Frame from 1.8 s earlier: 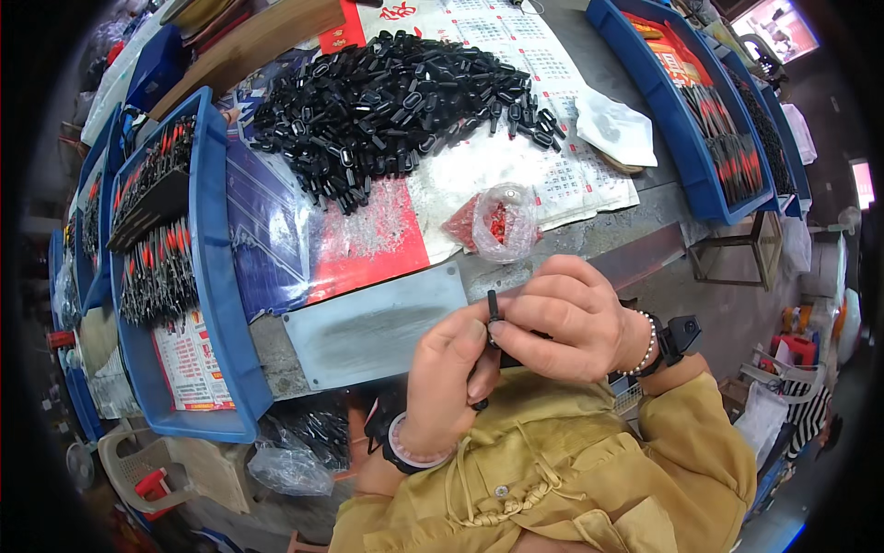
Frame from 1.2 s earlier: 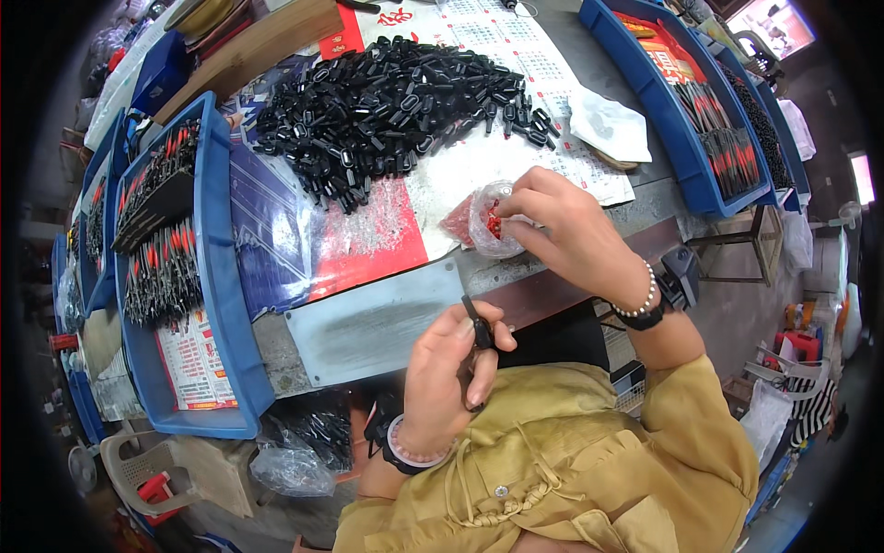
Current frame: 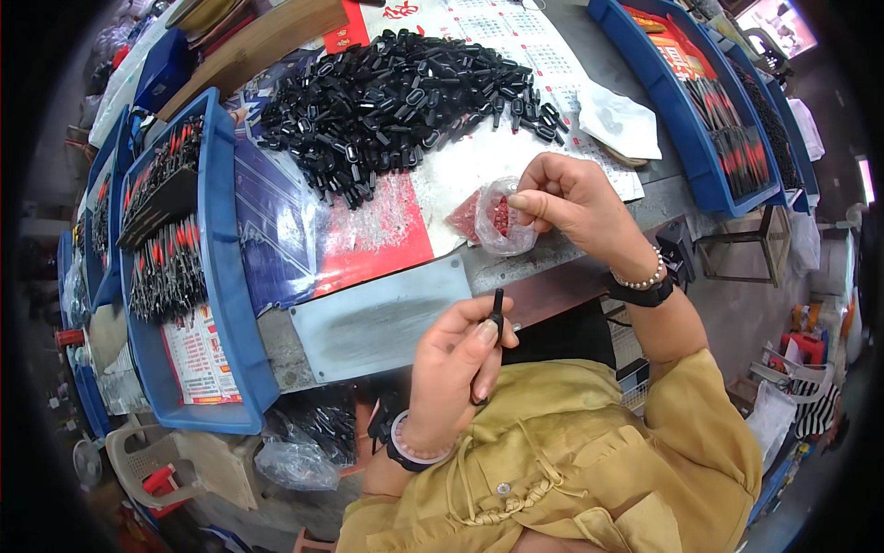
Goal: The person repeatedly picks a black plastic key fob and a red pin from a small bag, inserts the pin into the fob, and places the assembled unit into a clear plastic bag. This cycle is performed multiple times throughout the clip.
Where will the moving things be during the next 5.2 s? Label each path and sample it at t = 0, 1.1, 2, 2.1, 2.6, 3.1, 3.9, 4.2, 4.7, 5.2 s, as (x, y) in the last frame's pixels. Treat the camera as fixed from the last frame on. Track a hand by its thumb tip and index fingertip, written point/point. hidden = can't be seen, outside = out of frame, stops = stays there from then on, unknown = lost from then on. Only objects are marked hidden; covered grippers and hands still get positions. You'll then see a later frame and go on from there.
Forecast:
black plastic fob: (496, 317) (520, 298) (518, 291) (514, 286) (513, 286) (509, 299) (509, 316) (512, 314) (509, 314) (503, 324)
handful of black plastic fobs: (478, 397) (493, 376) (499, 374) (498, 370) hidden hidden hidden hidden hidden hidden
left hand: (484, 325)/(503, 302) (509, 305)/(527, 289) (509, 298)/(522, 278) (506, 294)/(519, 273) (507, 293)/(508, 278) (498, 311)/(493, 287) (499, 335)/(490, 308) (512, 332)/(480, 288) (510, 330)/(496, 292) (497, 334)/(484, 322)
right hand: (515, 197)/(526, 203) (511, 220)/(510, 207) (524, 205)/(524, 199) (523, 202)/(516, 198) (520, 241)/(509, 248) (525, 283)/(514, 272) (526, 319)/(529, 303) (531, 308)/(533, 288) (530, 315)/(534, 294) (520, 336)/(520, 323)

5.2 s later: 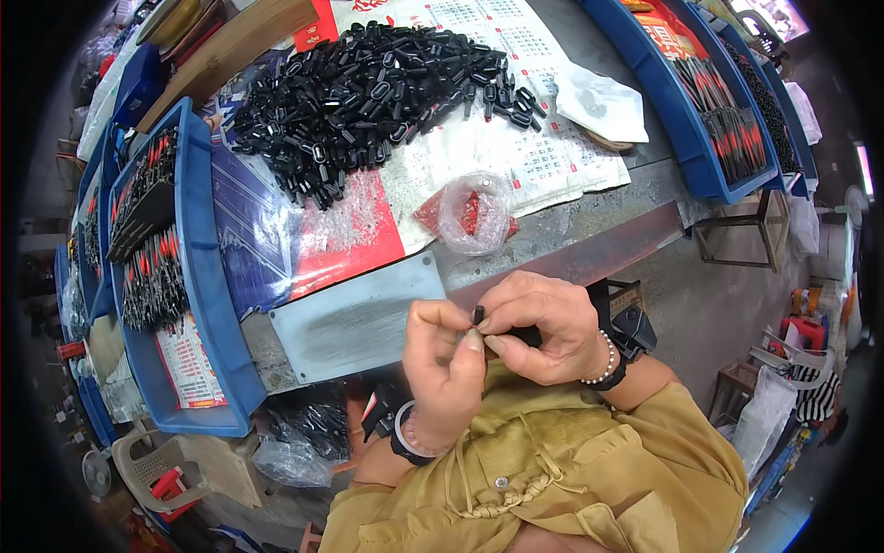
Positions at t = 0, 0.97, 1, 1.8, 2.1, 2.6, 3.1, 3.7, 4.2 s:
black plastic fob: (477, 324) (476, 341) (476, 341) (472, 318) (471, 318) (468, 328) (467, 313) (439, 315) hidden
black plastic fob: hidden hidden hidden hidden hidden hidden hidden (506, 137) (514, 285)
handful of black plastic fobs: hidden hidden hidden (477, 379) (477, 384) (473, 386) (455, 356) (429, 355) (465, 366)
left hand: (472, 334)/(457, 321) (460, 306)/(465, 313) (459, 306)/(465, 314) (449, 305)/(454, 303) (443, 301)/(462, 298) (446, 289)/(475, 277) (437, 288)/(475, 276) (413, 300)/(439, 281) (464, 304)/(489, 293)
right hand: (494, 336)/(492, 323) (490, 304)/(485, 295) (490, 305)/(486, 296) (494, 325)/(488, 308) (495, 322)/(489, 311) (497, 291)/(483, 289) (514, 295)/(501, 280) (517, 141)/(514, 126) (519, 272)/(501, 261)

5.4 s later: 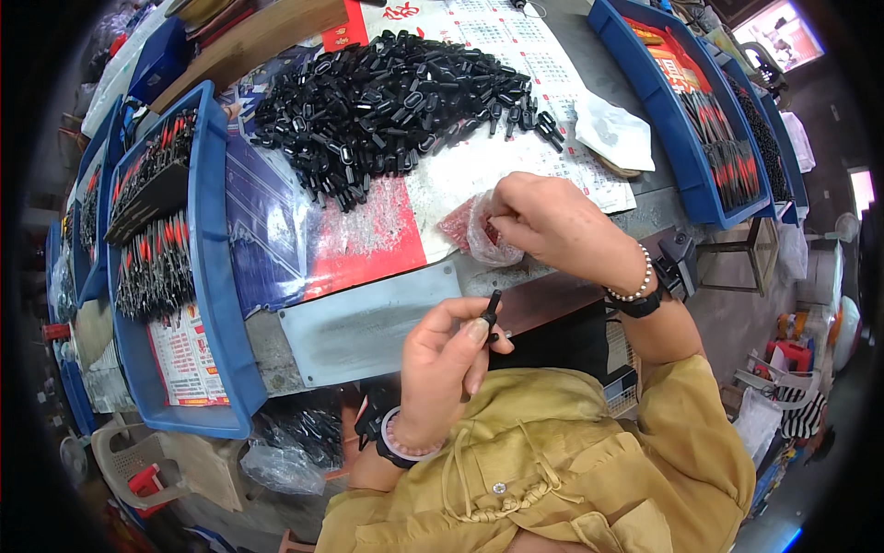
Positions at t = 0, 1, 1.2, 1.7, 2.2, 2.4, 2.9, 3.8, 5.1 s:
black plastic fob: (489, 314) (494, 315) (495, 322) (501, 333) (493, 327) (493, 329) (485, 325) hidden hidden
black plastic fob: hidden hidden hidden hidden hidden hidden hidden (543, 232) (493, 313)
tiny red ring pin: hidden hidden hidden (510, 314) (497, 316) (497, 321) (487, 317) hidden hidden
left hand: (476, 323)/(490, 305) (486, 330)/(486, 309) (489, 334)/(486, 312) (500, 347)/(490, 310) (490, 345)/(478, 312) (489, 343)/(476, 316) (471, 323)/(486, 292) (473, 318)/(482, 319) (485, 322)/(497, 305)
right hand: (504, 221)/(509, 211) (511, 283)/(502, 283) (515, 303)/(505, 295) (512, 328)/(524, 318) (515, 327)/(517, 312) (515, 333)/(512, 323) (561, 222)/(554, 208) (557, 237)/(546, 226) (498, 229)/(497, 222)

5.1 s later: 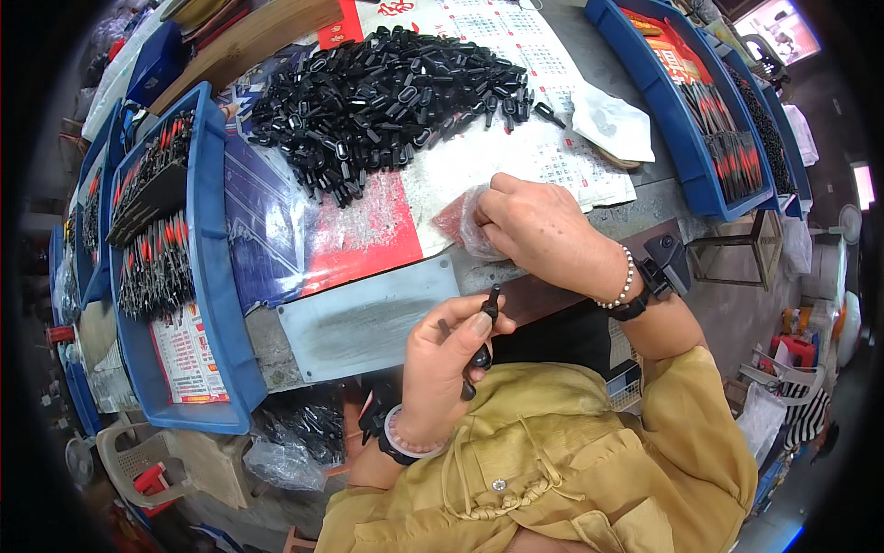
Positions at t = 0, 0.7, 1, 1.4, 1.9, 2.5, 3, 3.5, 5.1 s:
black plastic fob: (490, 307) (481, 302) (481, 304) (478, 302) (480, 301) (475, 304) (488, 336) (489, 337) hidden
handful of black plastic fobs: (477, 362) (473, 366) (473, 366) (471, 366) (472, 363) (475, 363) (480, 379) (480, 381) (275, 493)
large clear plastic bag of fobs: (287, 460) (287, 460) (287, 460) (287, 460) (287, 460) (287, 460) (287, 460) (287, 460) (253, 488)
left hand: (481, 316)/(494, 299) (477, 320)/(481, 310) (473, 318)/(483, 309) (472, 317)/(479, 307) (473, 315)/(478, 309) (470, 318)/(475, 312) (479, 345)/(479, 312) (489, 352)/(476, 323) (259, 478)/(261, 469)
right hand: (496, 222)/(494, 215) (501, 213)/(490, 196) (502, 208)/(499, 203) (500, 213)/(489, 195) (507, 219)/(497, 205) (493, 271)/(483, 271) (507, 327)/(510, 312) (500, 338)/(509, 326) (307, 482)/(289, 467)

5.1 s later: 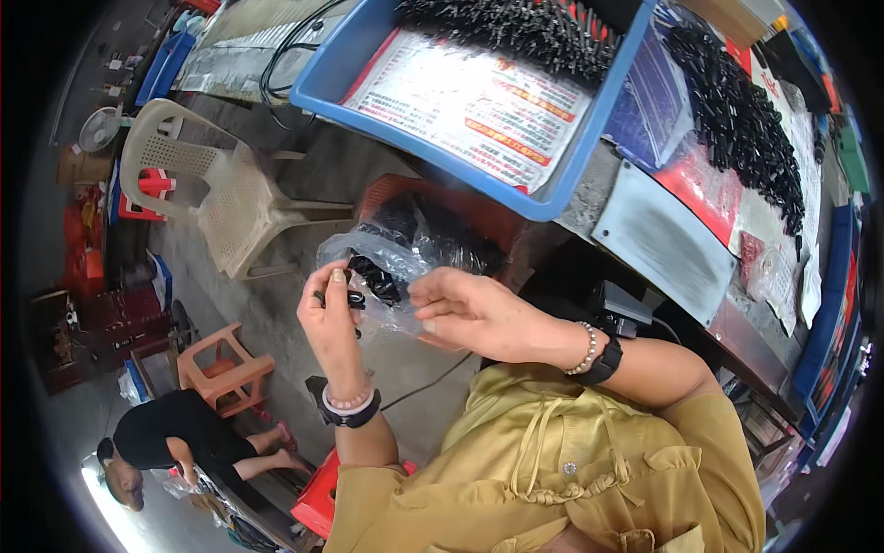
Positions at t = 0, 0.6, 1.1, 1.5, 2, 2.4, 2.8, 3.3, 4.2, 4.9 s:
large clear plastic bag of fobs: (376, 281) (389, 278) (378, 264) (385, 269) (393, 265) (402, 274) (415, 279) stops
left hand: (346, 271)/(356, 264) (339, 259)/(319, 252) (303, 251)/(307, 249) (303, 260)/(298, 255) (359, 269)/(340, 246) (413, 326)/(394, 325) (442, 314)/(431, 285) (711, 324)/(717, 304) (767, 284)/(776, 272) (726, 295)/(731, 286)
right hand: (436, 323)/(420, 290) (476, 326)/(451, 310) (465, 292)/(457, 277) (478, 299)/(471, 274) (490, 299)/(484, 286) (486, 318)/(472, 303) (512, 351)/(506, 325) (753, 368)/(751, 355) (786, 230)/(803, 222) (779, 246)/(779, 231)

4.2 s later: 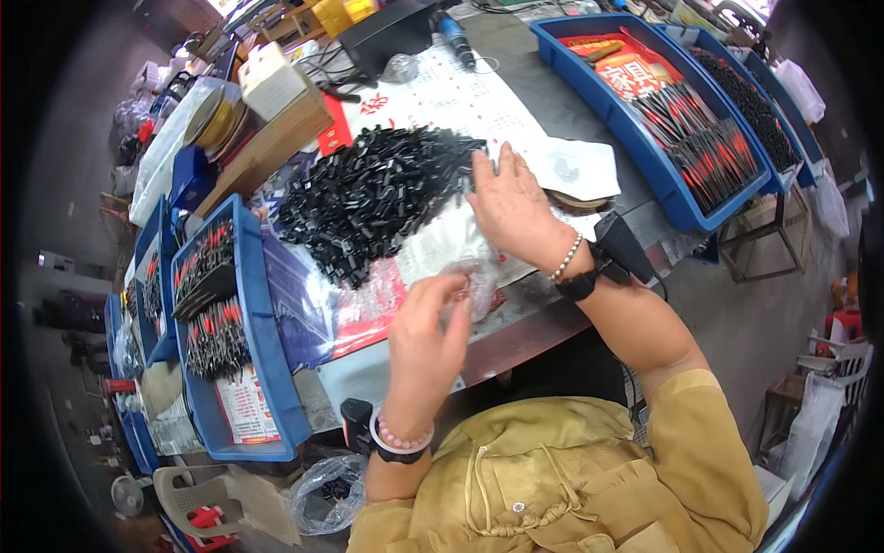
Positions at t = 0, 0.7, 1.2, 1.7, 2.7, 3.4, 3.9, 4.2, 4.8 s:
black plastic fob: hidden hidden (470, 215) (456, 339) (445, 363) (463, 364) (469, 379) (485, 375) (462, 381)
left hand: (462, 305)/(460, 284) (432, 365)/(433, 351) (444, 372)/(446, 357) (455, 358)/(445, 317) (443, 374)/(445, 349) (467, 379)/(459, 358) (476, 389)/(464, 370) (491, 390)/(476, 349) (467, 398)/(449, 373)
right hand: (482, 192)/(487, 157) (483, 221)/(471, 211) (481, 214)/(481, 203) (473, 333)/(470, 315) (470, 281)/(469, 270) (457, 333)/(455, 335) (474, 363)/(468, 356) (490, 365)/(486, 360) (474, 376)/(467, 366)

